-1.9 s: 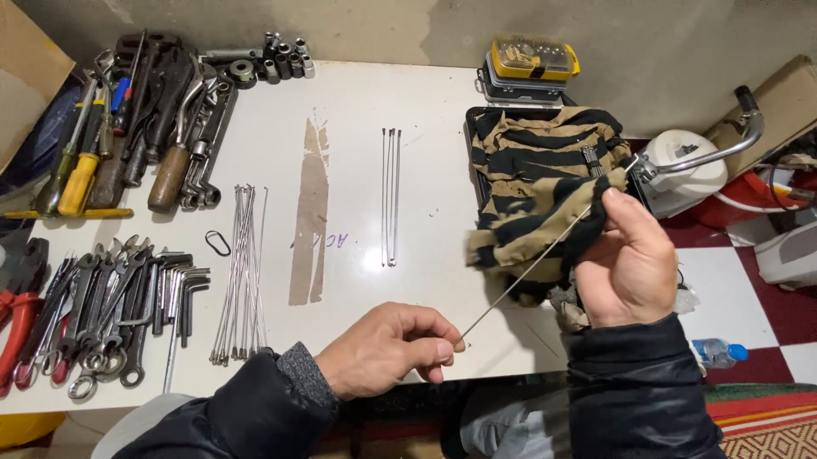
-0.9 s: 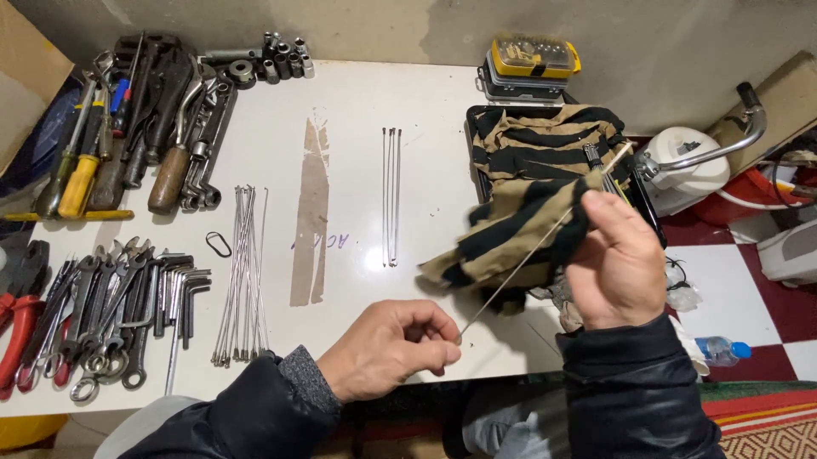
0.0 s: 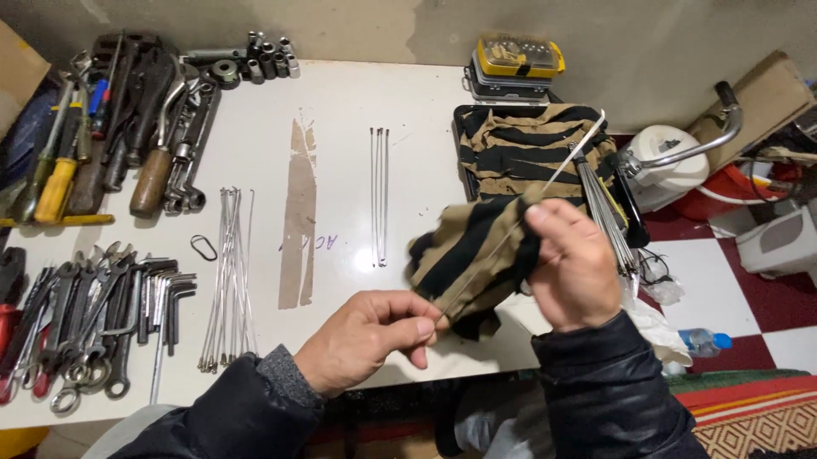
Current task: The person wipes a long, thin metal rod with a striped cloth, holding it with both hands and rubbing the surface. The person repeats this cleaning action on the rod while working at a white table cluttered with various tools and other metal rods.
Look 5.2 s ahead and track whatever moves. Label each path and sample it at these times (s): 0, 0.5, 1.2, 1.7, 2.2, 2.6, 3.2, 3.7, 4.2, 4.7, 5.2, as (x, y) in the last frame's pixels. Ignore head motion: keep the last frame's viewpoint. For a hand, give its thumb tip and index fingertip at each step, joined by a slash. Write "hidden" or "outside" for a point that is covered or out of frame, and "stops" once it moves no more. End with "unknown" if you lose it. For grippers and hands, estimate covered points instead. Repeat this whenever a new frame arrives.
long thin metal spoke: (521, 217) (520, 253) (507, 203) (515, 246) (458, 177) (360, 188) (334, 201) (421, 281) (426, 297) (427, 323) (425, 312)
small black and tan striped cloth: (475, 261) (530, 243) (450, 280) (524, 235) (426, 299) (391, 326) (381, 319) (415, 286) (445, 267) (456, 259) (464, 251)
left hand: (429, 328)/(442, 327) (419, 342)/(424, 343) (422, 320)/(437, 321) (416, 336)/(425, 341) (413, 311)/(407, 295) (384, 273)/(404, 257) (362, 256)/(367, 248) (409, 318)/(429, 308) (410, 326)/(429, 321) (420, 337)/(439, 338) (419, 330)/(422, 328)
right hand: (538, 216)/(525, 212) (606, 194)/(597, 197) (490, 245)/(484, 243) (591, 193)/(580, 191) (424, 283)/(424, 288) (406, 326)/(403, 332) (397, 335)/(391, 341) (448, 261)/(440, 252) (497, 230)/(485, 229) (506, 229)/(499, 218) (515, 223)/(506, 209)

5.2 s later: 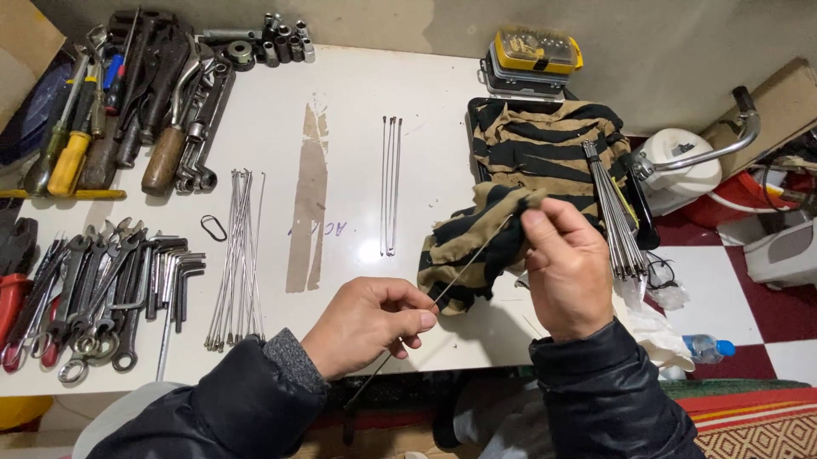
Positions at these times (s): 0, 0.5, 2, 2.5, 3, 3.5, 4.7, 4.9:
long thin metal spoke: (437, 303) (425, 321) (414, 281) (416, 279) (469, 262) (498, 217) (394, 154) (388, 147)
small black and tan striped cloth: (479, 245) (471, 258) (478, 280) (455, 293) (462, 268) (451, 266) (427, 266) (433, 240)
left hand: (429, 321)/(433, 319) (427, 333)/(429, 331) (403, 269)/(423, 261) (421, 278)/(424, 267) (422, 307)/(433, 303) (431, 298)/(440, 291) (381, 244)/(390, 238) (377, 237)/(382, 235)
right hand: (533, 219)/(525, 204) (513, 235)/(504, 223) (509, 245)/(500, 232) (456, 256)/(450, 247) (493, 222)/(491, 223) (472, 245)/(454, 236) (383, 327)/(371, 292) (381, 280)/(378, 271)

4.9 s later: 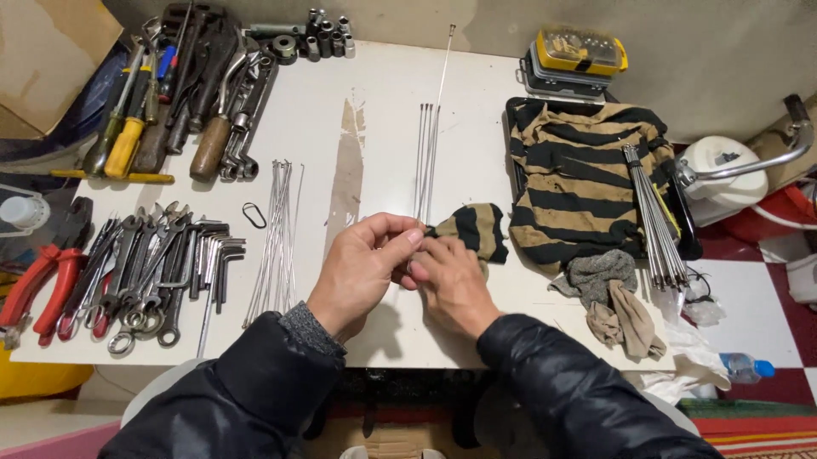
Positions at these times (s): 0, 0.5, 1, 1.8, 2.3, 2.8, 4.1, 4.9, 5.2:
long thin metal spoke: (433, 140) (425, 132) (495, 186) (535, 244) (541, 208) (532, 258) (518, 236) (528, 278) (528, 276)
small black and tan striped cloth: (467, 237) (472, 252) (459, 271) (533, 238) (494, 276) (583, 237) (510, 274) (567, 247) (563, 244)
left hand: (416, 230)/(420, 228) (404, 224)/(411, 222) (443, 270)/(451, 267) (470, 308)/(477, 308) (461, 282)/(463, 279) (457, 316)/(464, 325) (455, 307)/(451, 297) (463, 346)/(460, 351) (467, 348)/(460, 351)
right hand: (413, 273)/(410, 264) (435, 271)/(425, 270) (458, 261)/(454, 256) (575, 178)/(557, 189) (490, 230)/(482, 232) (619, 193)/(598, 189) (513, 228)/(506, 232) (613, 202)/(602, 198) (614, 200)/(604, 196)

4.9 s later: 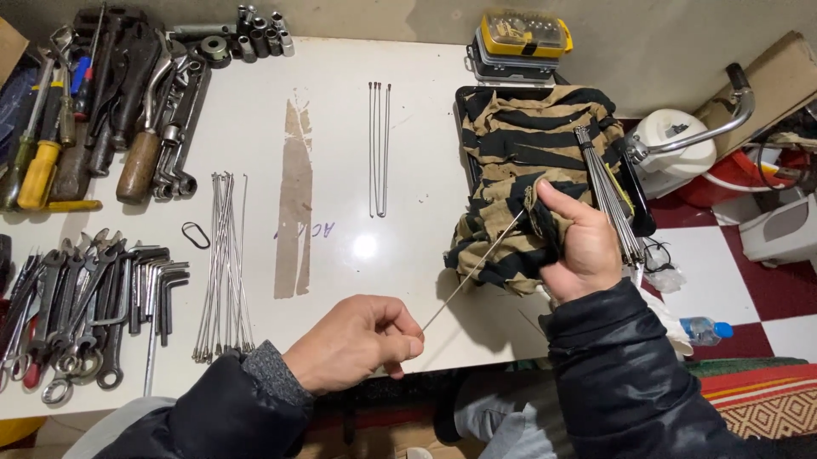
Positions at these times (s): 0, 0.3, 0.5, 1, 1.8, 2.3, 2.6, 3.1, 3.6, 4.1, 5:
long thin metal spoke: (472, 273) (472, 271) (478, 272) (478, 270) (476, 273) (474, 287) (469, 279) (451, 254) (468, 278) (445, 243) (467, 277)
small black and tan striped cloth: (508, 237) (504, 235) (503, 232) (503, 233) (498, 233) (496, 228) (494, 229) (455, 255) (493, 234) (436, 273) (495, 228)
left hand: (414, 350)/(412, 354) (419, 351)/(412, 354) (421, 349)/(427, 359) (425, 347)/(433, 352) (428, 357)/(424, 357) (427, 361)/(436, 363) (422, 356)/(426, 355) (414, 328)/(427, 333) (426, 357)/(416, 352) (407, 311)/(425, 311) (423, 357)/(415, 361)
right hand: (546, 188)/(535, 185) (546, 186)/(537, 183) (548, 183)/(532, 175) (547, 184)/(534, 179) (544, 185)/(535, 182) (543, 183)/(530, 178) (539, 181)/(529, 178) (474, 215)/(457, 222) (534, 184)/(518, 186) (451, 237)/(448, 249) (531, 180)/(518, 175)

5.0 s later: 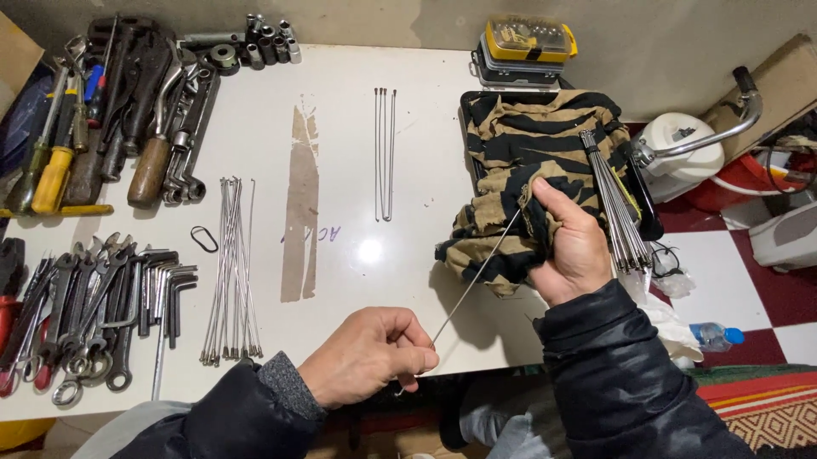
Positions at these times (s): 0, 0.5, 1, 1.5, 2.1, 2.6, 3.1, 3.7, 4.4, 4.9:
long thin metal spoke: (475, 280) (479, 293) (472, 287) (473, 289) (474, 289) (459, 271) (462, 288) (458, 284) (468, 296) (454, 284)
small black and tan striped cloth: (503, 232) (496, 232) (500, 233) (499, 232) (496, 232) (473, 244) (482, 239) (469, 248) (497, 235) (469, 249)
left hand: (431, 361)/(423, 364) (438, 370)/(446, 378) (440, 359)/(426, 364) (440, 365)/(427, 369) (440, 357)/(441, 370) (432, 335)/(430, 346) (437, 360)/(428, 363) (432, 343)/(443, 348) (439, 358)/(440, 368) (434, 348)/(427, 352)
right hand: (540, 185)/(527, 180) (543, 184)/(523, 178) (542, 187)/(530, 185) (542, 188)/(536, 189) (539, 186)/(526, 182) (498, 207)/(477, 198) (518, 197)/(501, 195) (500, 212)/(473, 210) (537, 193)/(504, 186) (500, 209)/(476, 202)

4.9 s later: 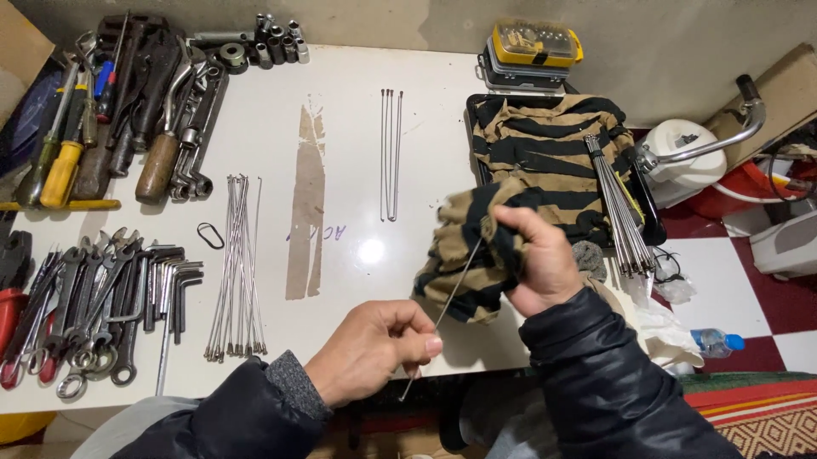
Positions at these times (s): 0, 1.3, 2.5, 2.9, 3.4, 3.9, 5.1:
long thin metal spoke: (457, 286) (471, 308) (464, 305) (466, 303) stops
small black and tan striped cloth: (472, 251) (489, 236) (491, 236) (490, 236) (489, 237) (488, 235) (480, 243)
left hand: (437, 350)/(430, 353) (444, 366)/(454, 378) (440, 365)/(433, 371) (446, 364)/(436, 364) (444, 367)/(425, 364) (445, 349)/(456, 360) (436, 340)/(453, 348)
right hand: (504, 212)/(480, 205) (532, 195)/(515, 190) (535, 197)/(525, 194) (535, 195)/(528, 191) (531, 198)/(522, 195) (538, 194)/(519, 190) (527, 202)/(511, 200)

